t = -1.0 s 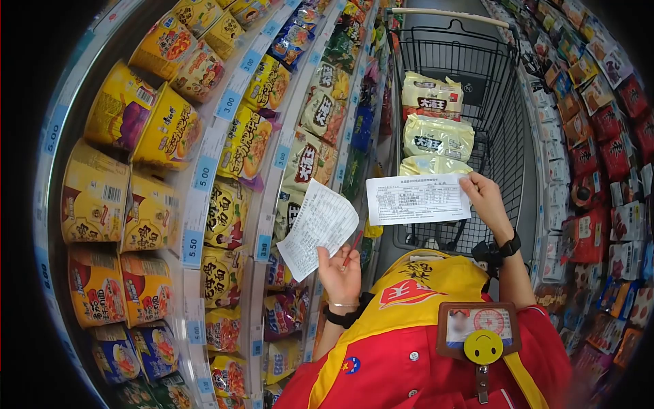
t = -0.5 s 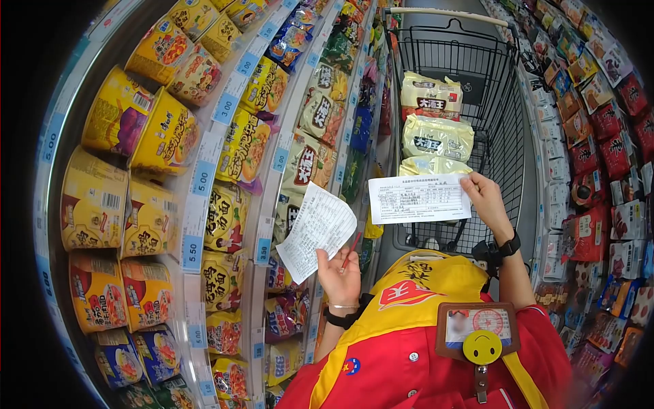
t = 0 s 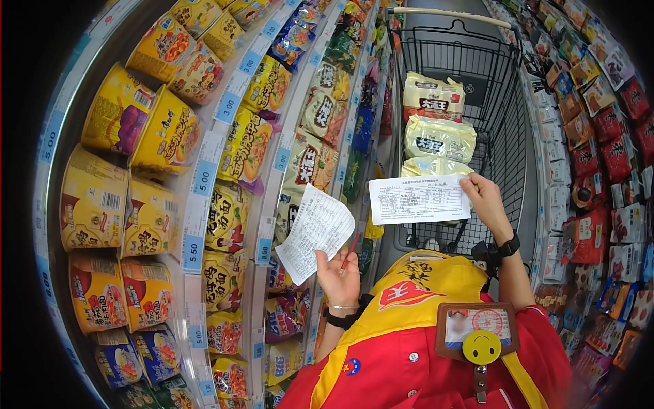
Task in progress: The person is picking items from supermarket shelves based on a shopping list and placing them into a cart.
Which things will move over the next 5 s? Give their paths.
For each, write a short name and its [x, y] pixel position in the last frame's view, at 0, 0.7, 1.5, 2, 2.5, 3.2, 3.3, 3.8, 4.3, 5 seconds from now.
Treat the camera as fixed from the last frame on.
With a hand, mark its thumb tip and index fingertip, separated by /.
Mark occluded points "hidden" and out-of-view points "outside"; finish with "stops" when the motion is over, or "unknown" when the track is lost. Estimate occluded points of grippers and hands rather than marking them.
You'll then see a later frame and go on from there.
curled white paper list: [316, 233] [317, 234] [319, 235] [319, 235] [317, 233] [317, 234] [319, 233] [335, 231] [346, 235] [346, 238]
flat white paper form: [420, 198] [421, 200] [426, 202] [426, 201] [426, 200] [426, 199] [427, 199] [432, 190] [443, 181] [442, 178]
right hand: [463, 181]/[466, 187] [465, 181]/[466, 186] [468, 183]/[470, 188] [470, 183]/[470, 188] [469, 183]/[470, 188] [469, 184]/[470, 189] [469, 184]/[470, 189] [476, 183]/[479, 192] [482, 186]/[484, 193] [479, 190]/[481, 192]

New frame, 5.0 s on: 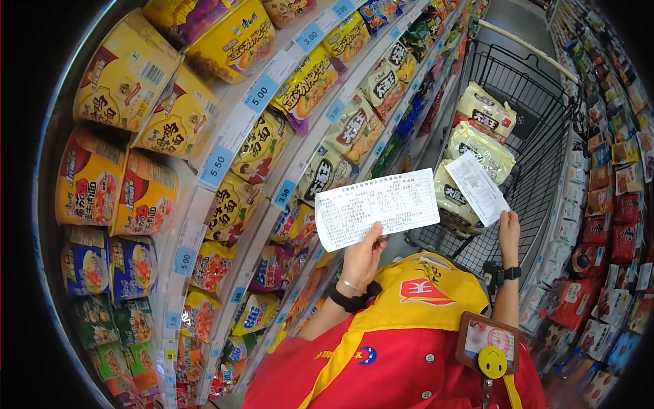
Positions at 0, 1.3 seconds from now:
curled white paper list: [377, 209] [382, 230]
flat white paper form: [477, 188] [462, 193]
left hand: [377, 226]/[376, 220] [371, 238]/[377, 236]
right hand: [505, 212]/[505, 216] [438, 276]/[433, 268]

